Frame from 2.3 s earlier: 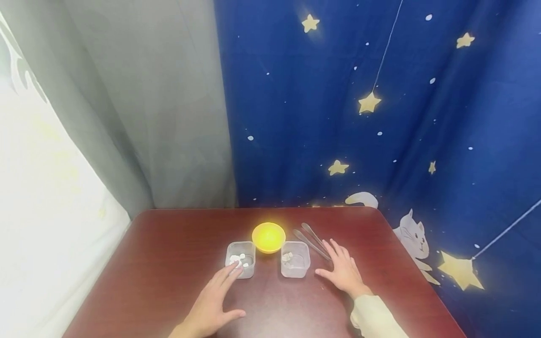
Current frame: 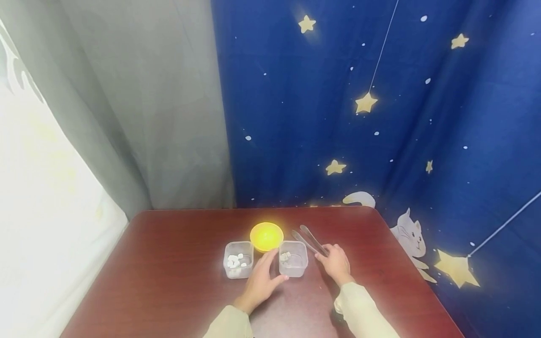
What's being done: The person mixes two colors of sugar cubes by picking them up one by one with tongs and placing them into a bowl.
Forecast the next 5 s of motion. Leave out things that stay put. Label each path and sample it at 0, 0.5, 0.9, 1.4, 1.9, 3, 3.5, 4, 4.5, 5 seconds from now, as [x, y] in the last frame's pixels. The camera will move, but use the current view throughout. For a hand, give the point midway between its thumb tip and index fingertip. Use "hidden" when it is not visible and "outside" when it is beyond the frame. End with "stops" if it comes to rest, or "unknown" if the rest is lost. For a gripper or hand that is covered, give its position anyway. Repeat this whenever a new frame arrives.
metal tongs: [310, 241] [311, 241] [312, 243] [315, 245] [317, 246] [319, 245] [317, 253] [310, 259] stops
right hand: [315, 252] [315, 252] [313, 249] [316, 252] [320, 252] [322, 252] [320, 258] [312, 262] stops

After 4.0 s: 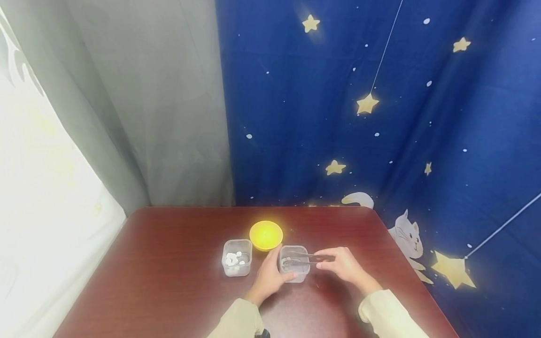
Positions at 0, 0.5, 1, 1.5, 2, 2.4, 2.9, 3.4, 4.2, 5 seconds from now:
metal tongs: [309, 258] [306, 258] [307, 258] [311, 259] [317, 253] [312, 242] [303, 227] [308, 236] [310, 251] [308, 259]
brown sugar cube: hidden hidden hidden hidden [292, 246] [288, 233] [279, 221] [270, 242] stops
right hand: [311, 262] [307, 261] [307, 262] [314, 263] [320, 259] [315, 248] [306, 234] [311, 241] [313, 257] [316, 264]

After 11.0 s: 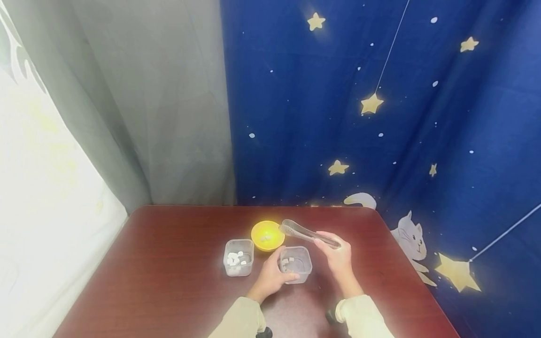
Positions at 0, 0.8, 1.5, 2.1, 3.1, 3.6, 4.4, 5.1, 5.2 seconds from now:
metal tongs: [309, 235] [317, 253] [310, 264] [309, 264] [314, 261] [316, 259] [315, 240] [307, 225] [307, 224]
brown sugar cube: hidden hidden hidden hidden [290, 257] [290, 255] [288, 232] [279, 217] [279, 217]
right hand: [312, 237] [318, 256] [310, 264] [308, 264] [315, 263] [320, 261] [319, 243] [311, 229] [311, 228]

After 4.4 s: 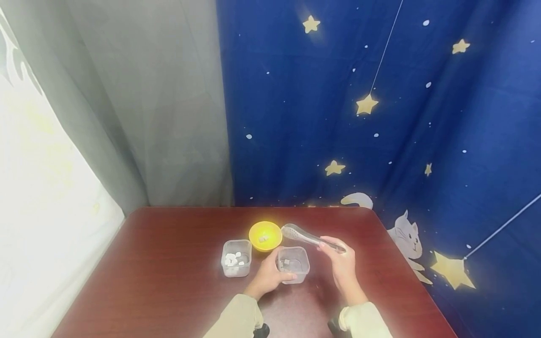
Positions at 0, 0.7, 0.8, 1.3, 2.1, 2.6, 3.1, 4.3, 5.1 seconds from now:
metal tongs: [312, 239] [304, 225] [304, 224] [308, 233] [310, 254] [307, 259] [307, 262] [316, 252] [308, 231]
brown sugar cube: [286, 232] [276, 216] [276, 216] [269, 242] stops
brown sugar cube: hidden hidden hidden hidden hidden hidden [287, 262] [289, 247] [280, 223]
right hand: [316, 242] [309, 228] [308, 227] [312, 235] [313, 254] [308, 260] [307, 263] [320, 257] [314, 234]

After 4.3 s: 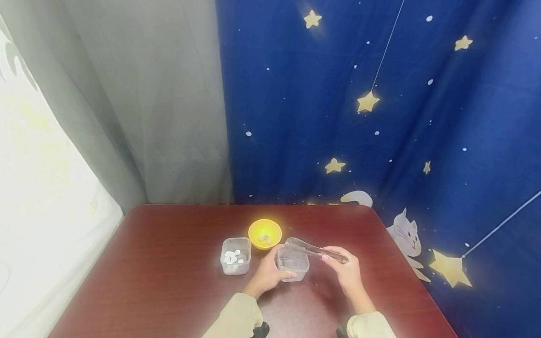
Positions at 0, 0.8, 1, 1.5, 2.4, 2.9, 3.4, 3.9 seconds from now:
metal tongs: [315, 250] [308, 229] [304, 224] [309, 236] [312, 250] [308, 254] stops
brown sugar cube: [288, 244] [280, 221] [275, 218] [264, 233] stops
right hand: [319, 254] [313, 232] [310, 227] [313, 237] [315, 251] [307, 255] stops

